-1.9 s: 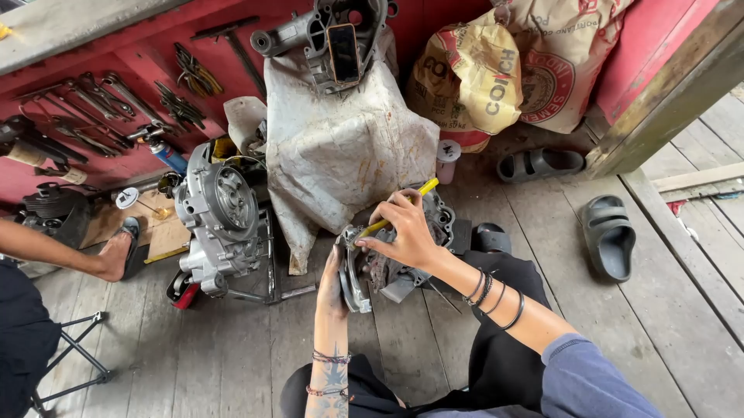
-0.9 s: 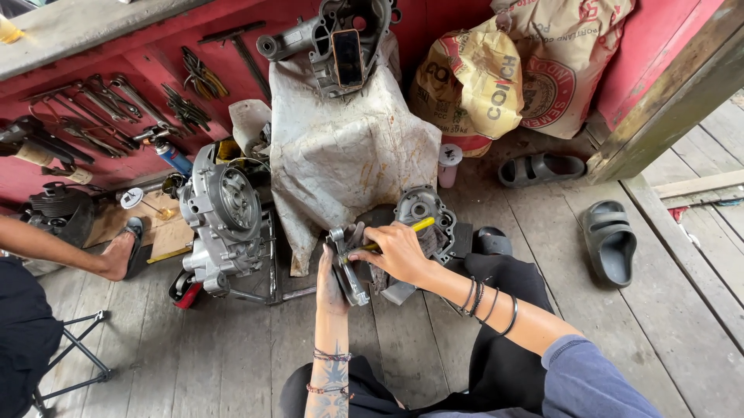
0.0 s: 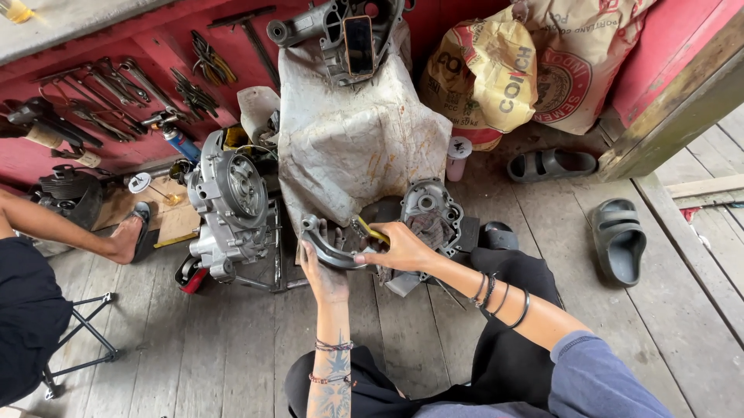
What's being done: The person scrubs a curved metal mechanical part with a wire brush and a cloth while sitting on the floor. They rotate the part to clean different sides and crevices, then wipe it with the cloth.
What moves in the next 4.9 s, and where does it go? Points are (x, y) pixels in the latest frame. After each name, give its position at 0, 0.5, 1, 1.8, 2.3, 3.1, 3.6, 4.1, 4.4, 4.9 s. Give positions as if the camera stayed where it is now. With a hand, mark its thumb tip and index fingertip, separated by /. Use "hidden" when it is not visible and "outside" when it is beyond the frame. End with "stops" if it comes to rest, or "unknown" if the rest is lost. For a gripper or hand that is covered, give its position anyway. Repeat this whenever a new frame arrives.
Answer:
curved metal brake shoe: (329, 251) (364, 247) (358, 248) (358, 233) (361, 234) (360, 233) (352, 234) stops
yellow-handled wire brush: (374, 235) (400, 217) (407, 209) (411, 213) (404, 225) (403, 225) (401, 219) (396, 233) (400, 227) (418, 198)
left hand: (300, 232)/(301, 219) (303, 237)/(367, 215) (310, 247)/(378, 217) (335, 261)/(360, 215) (356, 271)/(360, 212) (361, 275)/(354, 210) (354, 277)/(345, 209) (359, 278)/(348, 211) (356, 280)/(349, 213) (372, 280)/(348, 210)
right hand: (359, 260)/(366, 249) (383, 229)/(398, 229) (382, 223)/(387, 206) (381, 232)/(396, 222) (375, 248)/(388, 237) (374, 251)/(389, 241) (375, 234)/(389, 228) (370, 255)/(380, 247) (370, 250)/(386, 241) (386, 208)/(400, 204)

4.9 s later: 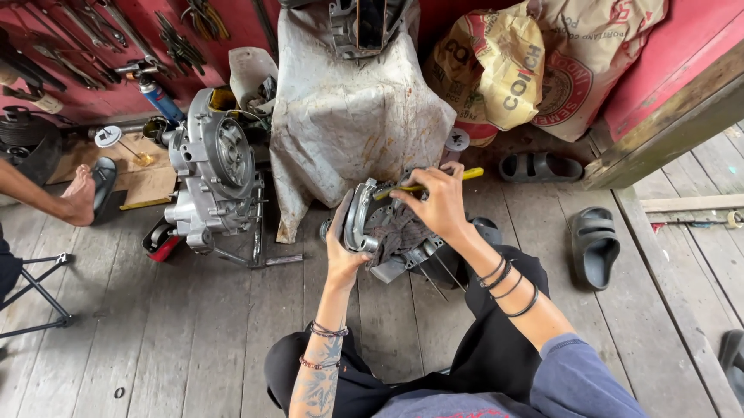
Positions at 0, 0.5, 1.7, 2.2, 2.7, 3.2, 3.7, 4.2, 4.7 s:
curved metal brake shoe: (358, 217) (357, 217) (357, 229) (363, 225) (354, 222) (348, 218) (370, 222) (358, 227) (395, 237)
yellow-handled wire brush: (425, 185) (424, 186) (413, 224) (413, 221) (427, 226) (402, 211) (420, 188) (409, 227) (441, 199)
left hand: (376, 264)/(352, 190) (380, 265)/(348, 190) (401, 260)/(328, 193) (409, 251)/(336, 196) (399, 248)/(326, 197) (395, 232)/(310, 205) (352, 216)/(321, 197) (338, 218)/(328, 205) (333, 215)/(362, 217)
right hand: (391, 192)/(406, 190) (387, 194)/(401, 191) (385, 232)/(402, 231) (382, 224)/(396, 225) (395, 243)/(409, 231) (383, 236)/(388, 218) (393, 203)/(407, 201) (385, 225)/(387, 225) (412, 200)/(419, 203)

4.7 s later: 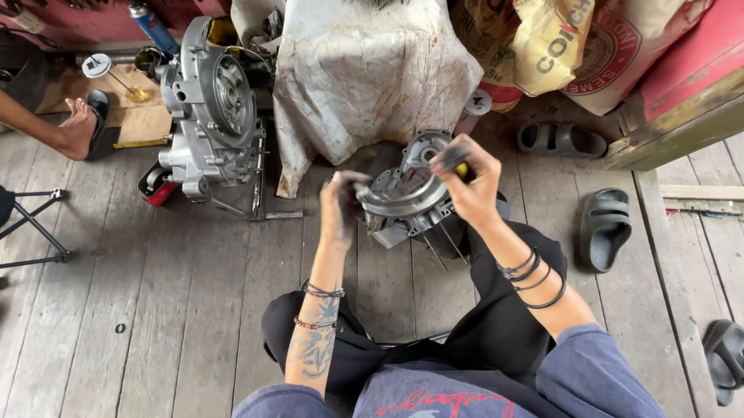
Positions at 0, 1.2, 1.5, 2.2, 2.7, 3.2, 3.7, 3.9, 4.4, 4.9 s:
curved metal brake shoe: (405, 203) (371, 173) (368, 170) (363, 167) (350, 171) (346, 172) (343, 172) (351, 178) (370, 177) (396, 177)
yellow-handled wire brush: (460, 166) (417, 195) (415, 171) (404, 178) (386, 208) (420, 177) (440, 151) (455, 125) (420, 166) (426, 157)
left hand: (338, 172)/(369, 176) (338, 214)/(350, 179) (324, 204)/(350, 169) (328, 199)/(349, 157) (311, 211)/(334, 171) (325, 219)/(339, 162) (344, 207)/(340, 155) (301, 194)/(352, 157) (318, 207)/(371, 160) (381, 221)/(394, 166)
right hand: (429, 164)/(435, 168) (383, 196)/(387, 200) (377, 184)/(387, 193) (371, 191)/(379, 194) (360, 206)/(364, 210) (384, 172)/(391, 181) (391, 146)/(400, 159) (443, 121)/(451, 109) (394, 173)/(404, 167) (411, 158)/(422, 167)

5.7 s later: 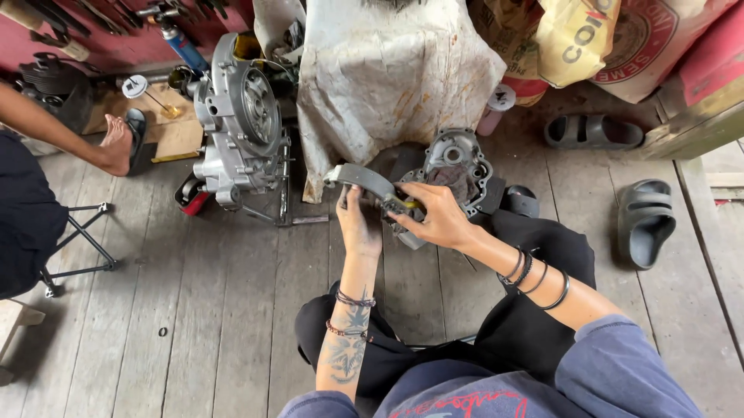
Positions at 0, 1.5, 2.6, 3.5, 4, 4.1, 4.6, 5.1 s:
curved metal brake shoe: (365, 181) (396, 158) (408, 169) (412, 187) (377, 177) (375, 176) (371, 180) (370, 179)
yellow-handled wire brush: (407, 207) (464, 168) (466, 167) (451, 170) (448, 176) (457, 172) (468, 162) (461, 173)
left hand: (360, 181)/(358, 175) (368, 187)/(363, 188) (382, 194)/(401, 209) (393, 196)/(424, 213) (386, 195)/(387, 173) (393, 198)/(390, 176) (395, 202)/(390, 188) (389, 204)/(390, 187)
right hand: (395, 213)/(394, 185) (440, 160)/(435, 163) (446, 160)/(430, 147) (427, 173)/(420, 144) (423, 216)/(438, 188) (420, 215)/(440, 185) (424, 215)/(446, 182) (412, 235)/(436, 199)

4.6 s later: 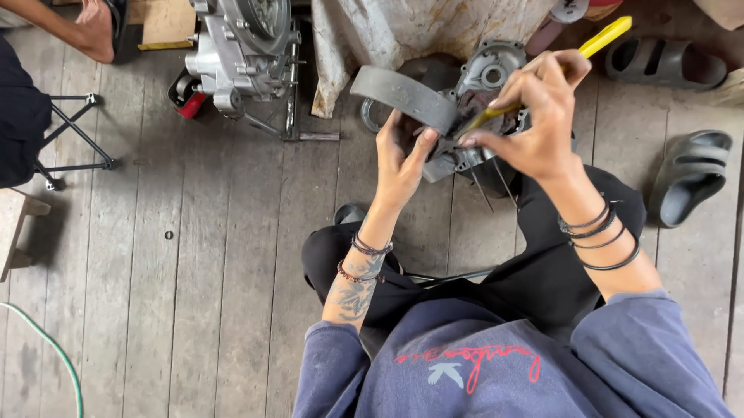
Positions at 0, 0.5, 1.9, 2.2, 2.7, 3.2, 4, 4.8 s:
yellow-handled wire brush: (537, 84) (524, 98) (535, 99) (558, 82) (551, 88) (511, 105) (523, 102) (533, 92)
left hand: (433, 128)/(428, 108) (427, 130)/(429, 108) (429, 135)/(430, 117) (437, 139)/(436, 123) (443, 136)/(440, 120) (405, 142)/(378, 112) (429, 131)/(427, 110) (439, 137)/(433, 118)
right hand: (466, 147)/(499, 108) (447, 171)/(483, 129) (447, 177)/(481, 136) (470, 156)/(509, 114) (469, 159)/(508, 119) (437, 181)/(477, 150) (450, 171)/(489, 131) (468, 158)/(499, 120)

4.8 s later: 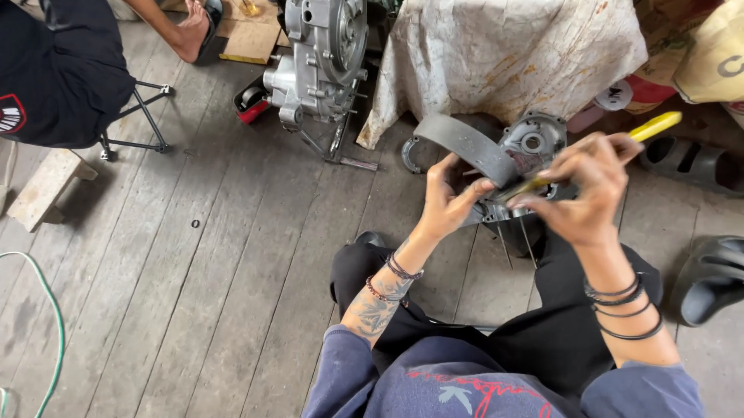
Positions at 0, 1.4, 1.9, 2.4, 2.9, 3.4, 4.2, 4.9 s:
yellow-handled wire brush: (586, 159) (594, 158) (588, 166) (615, 150) (596, 158) (596, 155) (597, 161) (593, 166)
left hand: (493, 180)/(487, 164) (489, 183)/(479, 168) (491, 185)/(482, 170) (493, 185)/(482, 177) (480, 177)/(482, 156) (485, 178)/(478, 150) (494, 180)/(491, 165) (494, 179)/(490, 165)
right hand: (515, 205)/(548, 178) (506, 207)/(555, 183) (504, 220)/(537, 189) (527, 194)/(568, 168) (512, 205)/(549, 180) (512, 209)/(552, 179) (509, 212)/(550, 180) (499, 215)/(540, 189)

